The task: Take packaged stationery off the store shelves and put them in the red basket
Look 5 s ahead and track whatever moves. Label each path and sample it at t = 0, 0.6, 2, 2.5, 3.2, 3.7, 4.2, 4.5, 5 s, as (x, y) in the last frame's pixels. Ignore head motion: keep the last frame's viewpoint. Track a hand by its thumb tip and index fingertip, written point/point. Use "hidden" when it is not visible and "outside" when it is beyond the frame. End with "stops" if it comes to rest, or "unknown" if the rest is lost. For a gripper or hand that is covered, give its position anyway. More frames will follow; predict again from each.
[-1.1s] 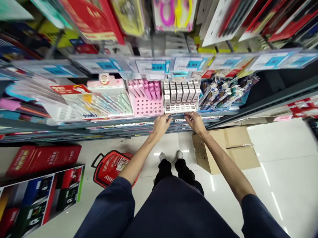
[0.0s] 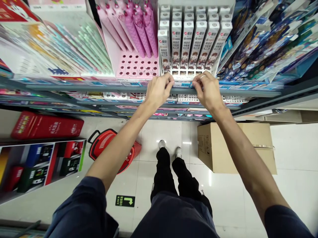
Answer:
slim white cartoon pen box: hidden hidden hidden (110, 154) (156, 176) (242, 27) (188, 40) (185, 36) (178, 40)
right hand: (193, 81)/(191, 84) (195, 82)/(195, 82) (134, 164)/(134, 165) (115, 161)/(118, 160) (159, 177)/(165, 127) unknown

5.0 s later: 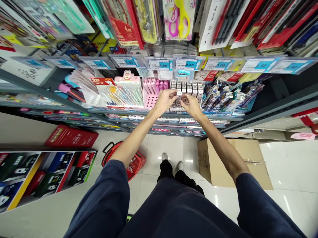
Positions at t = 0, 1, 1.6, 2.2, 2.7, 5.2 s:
left hand: (177, 97)/(180, 92) (177, 98)/(178, 99) (176, 98)/(177, 96) (178, 95)/(180, 95) (178, 95)/(180, 94) (118, 182)/(118, 183)
right hand: (178, 101)/(179, 97) (177, 102)/(177, 99) (179, 103)/(177, 99) (177, 100)/(178, 96) (178, 101)/(179, 95) (135, 171)/(135, 173)

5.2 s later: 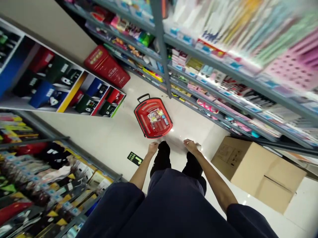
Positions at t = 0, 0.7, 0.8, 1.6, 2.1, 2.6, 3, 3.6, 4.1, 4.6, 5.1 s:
slim white cartoon pen box: hidden (151, 122) (152, 122) (151, 125) (280, 146) outside outside outside outside outside outside
left hand: (163, 142)/(161, 142) (157, 122)/(156, 122) (157, 122)/(156, 123) (146, 127)/(153, 126) (297, 150)/(276, 136) outside outside unknown
right hand: (181, 140)/(179, 142) (157, 132)/(156, 132) (157, 131)/(156, 132) (150, 124)/(154, 123) (289, 161)/(283, 142) outside outside unknown

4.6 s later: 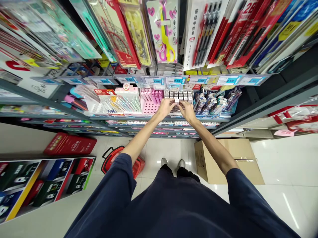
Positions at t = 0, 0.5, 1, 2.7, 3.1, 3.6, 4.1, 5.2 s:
slim white cartoon pen box: hidden hidden hidden hidden hidden hidden (126, 162) (79, 168)
right hand: (177, 105)/(177, 102) (177, 105)/(176, 104) (178, 103)/(176, 104) (126, 173)/(126, 174) (127, 164)/(128, 163) unknown

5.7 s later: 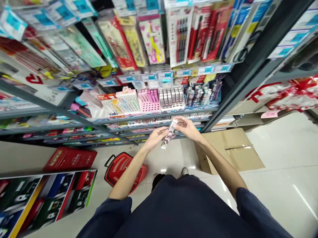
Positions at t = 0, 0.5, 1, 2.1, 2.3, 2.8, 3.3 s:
slim white cartoon pen box: (169, 134) (184, 97) (177, 96) (174, 97) stops
left hand: (169, 131)/(173, 131) (184, 98)/(184, 94) (177, 94)/(176, 92) (173, 95)/(174, 94) (172, 96)/(172, 97) (173, 95)/(174, 97) (172, 98)/(173, 95)
right hand: (172, 128)/(171, 121) (186, 95)/(184, 89) (178, 95)/(176, 91) (174, 96)/(173, 94) (172, 97)/(172, 95) (175, 97)/(173, 94) (175, 99)/(175, 96)

